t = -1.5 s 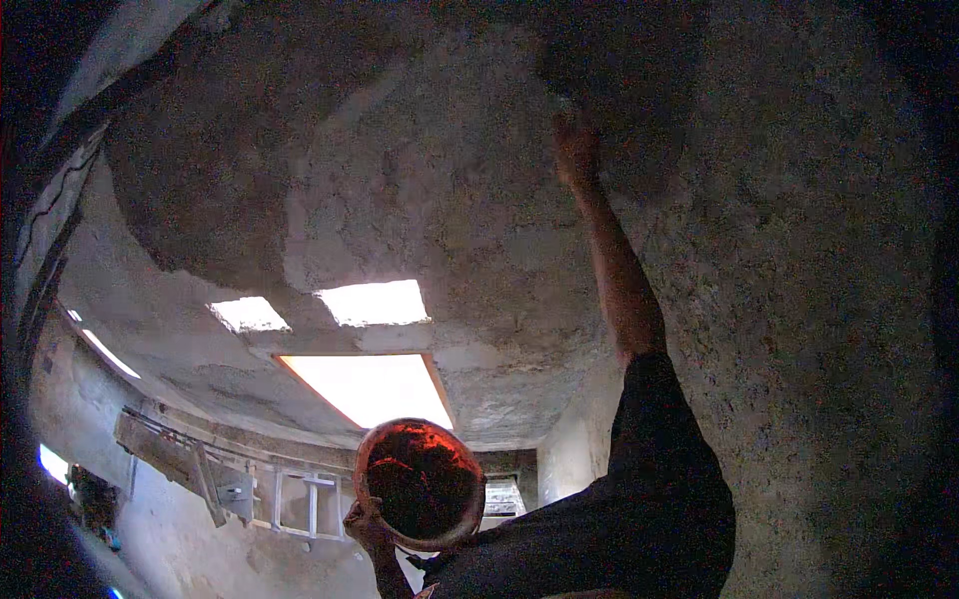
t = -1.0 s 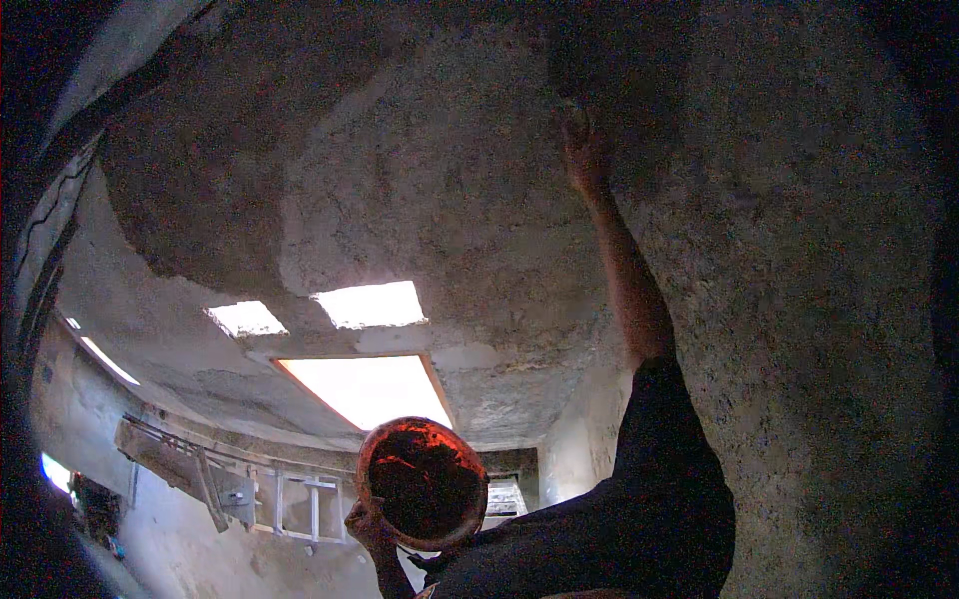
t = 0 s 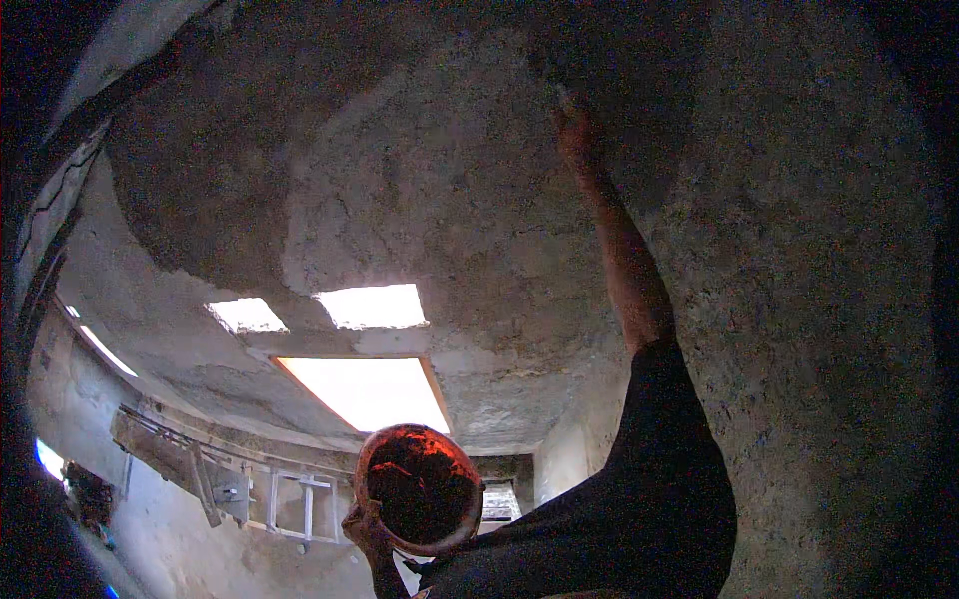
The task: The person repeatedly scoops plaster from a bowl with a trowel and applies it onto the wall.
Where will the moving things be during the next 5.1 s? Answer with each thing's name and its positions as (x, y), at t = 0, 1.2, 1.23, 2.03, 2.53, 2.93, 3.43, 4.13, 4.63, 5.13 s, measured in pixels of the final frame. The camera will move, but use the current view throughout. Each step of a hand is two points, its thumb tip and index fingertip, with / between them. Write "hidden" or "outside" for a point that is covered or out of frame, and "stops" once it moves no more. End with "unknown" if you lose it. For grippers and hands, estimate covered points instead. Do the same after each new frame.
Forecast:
metal hand trowel: (551, 72) (527, 97) (524, 108) (538, 90) (577, 138) (552, 71) (578, 131) (566, 104) (554, 116) (523, 131)
right hand: (548, 115)/(566, 93) (549, 140)/(550, 124) (544, 146)/(542, 134) (544, 159)/(550, 139) (586, 184)/(602, 161) (558, 114)/(578, 109) (573, 184)/(584, 167) (573, 156)/(580, 141) (565, 174)/(581, 156) (541, 185)/(548, 165)

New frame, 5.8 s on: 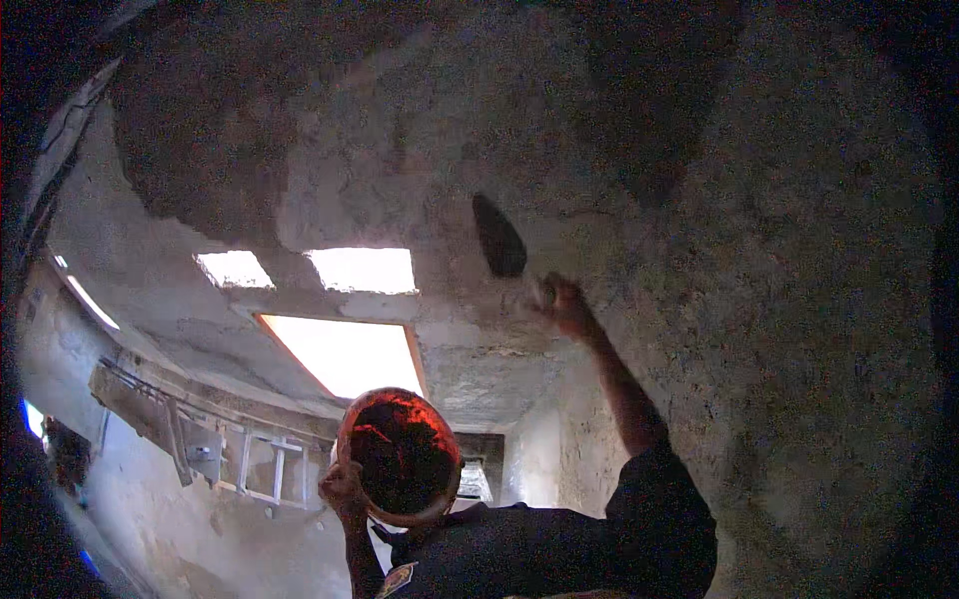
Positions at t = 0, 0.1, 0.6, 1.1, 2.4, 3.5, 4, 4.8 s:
orange plaster bucket: (399, 457) (401, 454) (413, 439) (424, 442) (380, 420) (391, 459) stops
metal hand trowel: (503, 247) (490, 307) (490, 443) (472, 451) (440, 422) (567, 80) (552, 131) (486, 81)
left hand: (354, 464)/(354, 470) (356, 461)/(355, 468) (371, 448)/(359, 463) (376, 446)/(371, 454) (323, 438)/(315, 445) (351, 467)/(348, 474) (349, 465)/(347, 470) (348, 470)/(346, 478)
right hand: (528, 303)/(541, 281) (527, 358)/(537, 335) (511, 466)/(524, 446) (491, 454)/(500, 444) (488, 435)/(497, 448) (560, 141)/(582, 125) (542, 183)/(560, 164) (501, 145)/(515, 126)

